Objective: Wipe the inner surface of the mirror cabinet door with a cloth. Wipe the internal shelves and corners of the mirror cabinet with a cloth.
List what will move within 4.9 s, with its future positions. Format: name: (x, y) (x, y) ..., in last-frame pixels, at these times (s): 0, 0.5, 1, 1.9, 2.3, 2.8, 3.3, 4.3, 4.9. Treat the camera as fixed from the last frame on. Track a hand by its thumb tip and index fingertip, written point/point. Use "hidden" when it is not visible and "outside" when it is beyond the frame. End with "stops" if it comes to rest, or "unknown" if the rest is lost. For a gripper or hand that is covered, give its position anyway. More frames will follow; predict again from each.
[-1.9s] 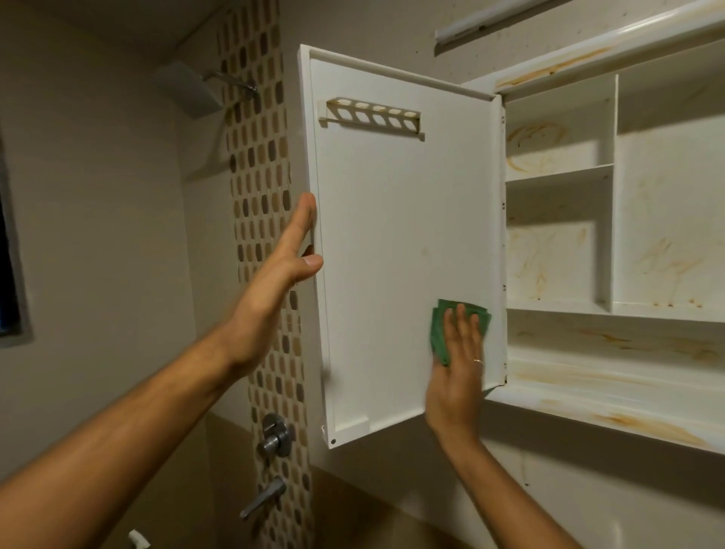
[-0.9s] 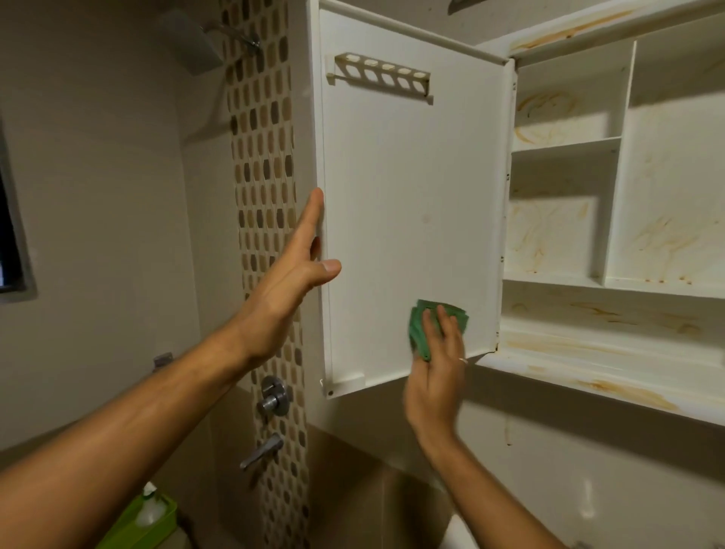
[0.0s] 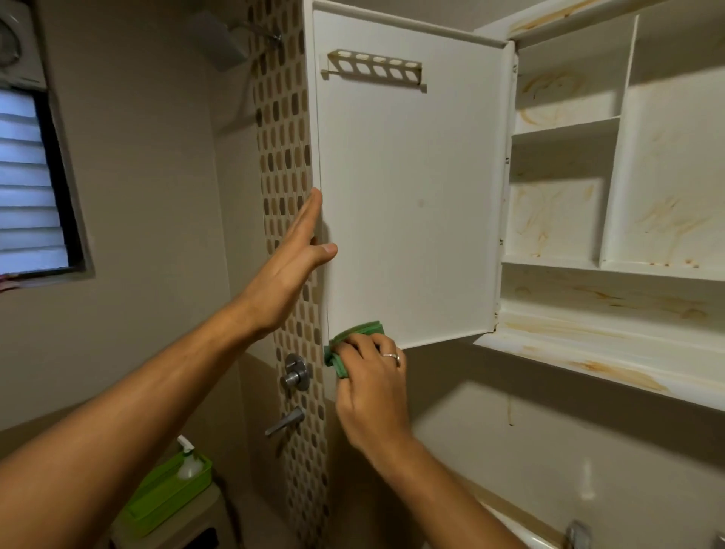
green cleaning cloth: (352, 345) (372, 347) (447, 338) (478, 271) (530, 183) (553, 72) (547, 68) (587, 48) (543, 74)
white mirror cabinet door: (410, 187) (428, 190) (427, 193) (431, 199) (431, 199) (403, 170) (394, 157) (394, 161) (394, 151)
left hand: (335, 245)/(318, 192) (354, 278)/(332, 203) (355, 297)/(336, 216) (410, 257)/(392, 198) (511, 163)/(499, 113) (489, 70)/outside (500, 70)/(517, 4) (496, 72)/(521, 2) (503, 74)/(525, 6)
right hand: (349, 372)/(335, 352) (386, 378)/(368, 349) (473, 363)/(456, 342) (504, 257)/(490, 250) (547, 177)/(539, 161) (575, 80)/(566, 72) (534, 86)/(531, 81) (580, 59)/(596, 42) (532, 90)/(537, 80)

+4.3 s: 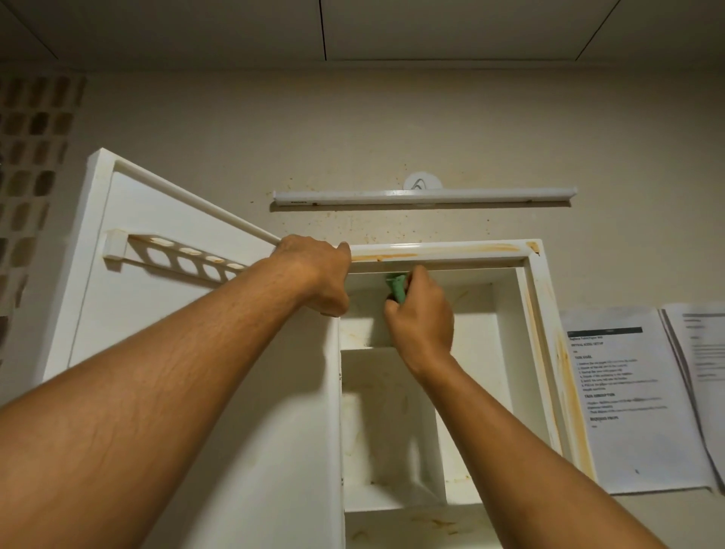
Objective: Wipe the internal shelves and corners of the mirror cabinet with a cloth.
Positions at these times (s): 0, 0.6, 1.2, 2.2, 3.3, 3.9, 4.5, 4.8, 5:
green cleaning cloth: (398, 288) (357, 295) (367, 296) (362, 306) (348, 323) (347, 332) (366, 307) (349, 321) (353, 307)
white mirror cabinet door: (232, 419) (235, 402) (237, 402) (228, 415) (261, 426) (270, 435) (268, 432) (271, 432) (275, 428)
left hand: (332, 292)/(347, 240) (339, 296)/(350, 244) (336, 296)/(351, 243) (337, 299)/(347, 247) (344, 310)/(353, 236) (346, 305)/(349, 233) stops
right hand: (393, 294)/(404, 285) (349, 306)/(352, 298) (375, 308)/(372, 303) (370, 317)/(363, 310) (362, 332)/(353, 328) (363, 331)/(359, 325) (370, 317)/(373, 310) (358, 325)/(357, 318) (361, 314)/(362, 308)

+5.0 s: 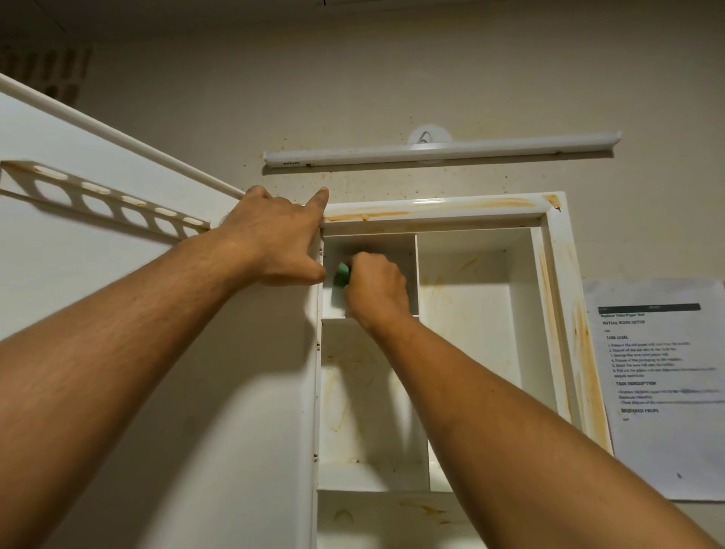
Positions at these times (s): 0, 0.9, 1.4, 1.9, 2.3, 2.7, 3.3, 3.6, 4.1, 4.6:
green cleaning cloth: (342, 274) (361, 306) (333, 305) (337, 311) (349, 303) (344, 300) (342, 301) (347, 306) (372, 305) (372, 306)
white mirror cabinet door: (170, 391) (172, 387) (193, 395) (196, 394) (191, 393) (191, 397) (193, 403) (198, 397) (202, 388) (209, 380)
right hand: (351, 282)/(353, 276) (367, 299)/(371, 301) (346, 304)/(348, 308) (340, 304)/(333, 304) (334, 310)/(332, 297) (339, 312)/(338, 299) (352, 310)/(341, 303) (356, 304)/(356, 301) (381, 302)/(373, 298) (383, 299)/(378, 294)

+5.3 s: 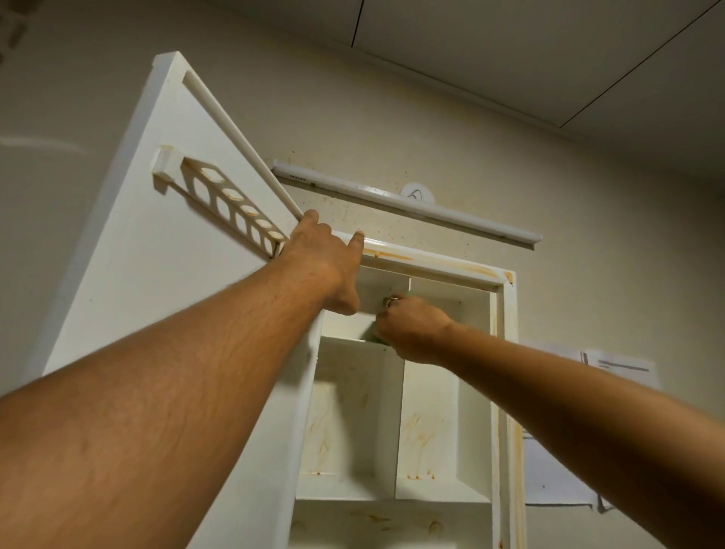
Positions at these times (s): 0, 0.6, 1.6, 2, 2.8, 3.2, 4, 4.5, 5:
green cleaning cloth: (377, 333) (393, 336) (394, 325) (382, 337) (372, 336) (374, 335) (374, 336) (387, 334) (363, 318)
white mirror cabinet door: (215, 379) (222, 379) (206, 369) (206, 368) (199, 377) (198, 376) (191, 366) (197, 365) (199, 361)
left hand: (349, 293)/(362, 225) (350, 294)/(360, 226) (345, 294)/(361, 227) (343, 296)/(359, 229) (346, 296)/(359, 231) (345, 295)/(359, 229) (345, 292)/(357, 231) (345, 296)/(357, 234) (337, 282)/(359, 228)
right hand: (391, 329)/(392, 332) (392, 320)/(394, 317) (390, 312)/(389, 308) (397, 331)/(395, 337) (379, 330)/(374, 320) (387, 332)/(383, 327) (376, 327)/(376, 325) (398, 332)/(386, 324) (373, 305)/(368, 306)

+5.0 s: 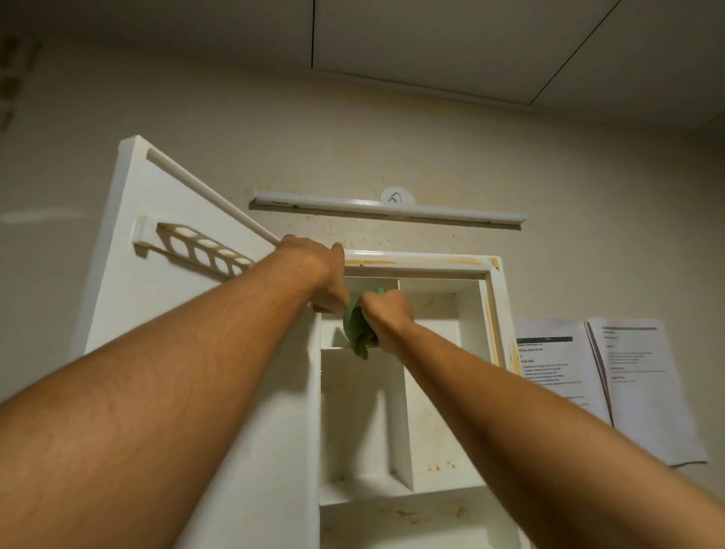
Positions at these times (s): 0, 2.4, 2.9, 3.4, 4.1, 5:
green cleaning cloth: (359, 325) hidden hidden (332, 288) (328, 283) (325, 296)
white mirror cabinet door: (210, 391) (208, 395) (207, 395) (203, 395) (190, 388) (180, 375)
left hand: (325, 297)/(339, 243) (322, 283)/(333, 227) stops

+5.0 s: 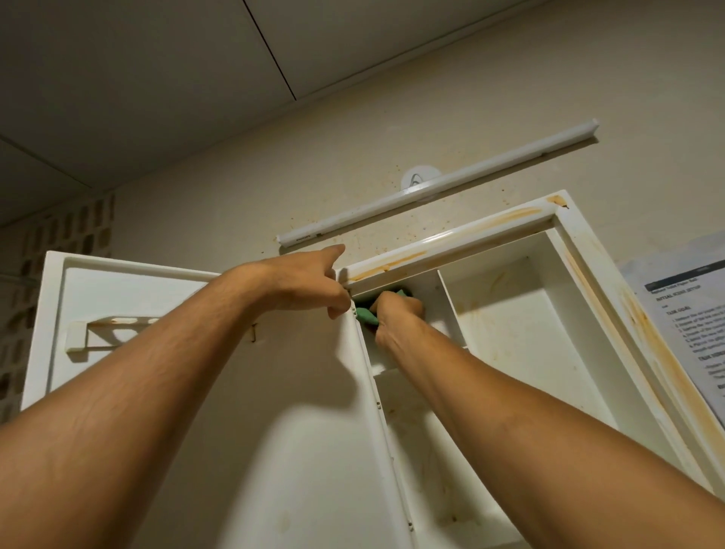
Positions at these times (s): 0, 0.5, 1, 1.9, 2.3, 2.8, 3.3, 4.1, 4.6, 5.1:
green cleaning cloth: (369, 315) (382, 306) (387, 300) (381, 316) (365, 325) (378, 320) (374, 335) (382, 342) (364, 322) (386, 331)
left hand: (338, 309)/(343, 244) (342, 314)/(349, 244) (340, 312)/(348, 244) (339, 315)/(342, 250) (348, 317)/(353, 247) (349, 312)/(349, 247) (342, 313)/(345, 248) (357, 312)/(347, 244) (347, 305)/(347, 241) (347, 307)/(344, 243)
right hand: (372, 313)/(380, 300) (360, 318)/(379, 302) (373, 311)/(393, 302) (384, 318)/(387, 306) (377, 338)/(367, 333) (390, 318)/(383, 319) (378, 337)/(371, 335) (378, 353)/(372, 348) (373, 329)/(364, 327) (394, 330)/(391, 323)

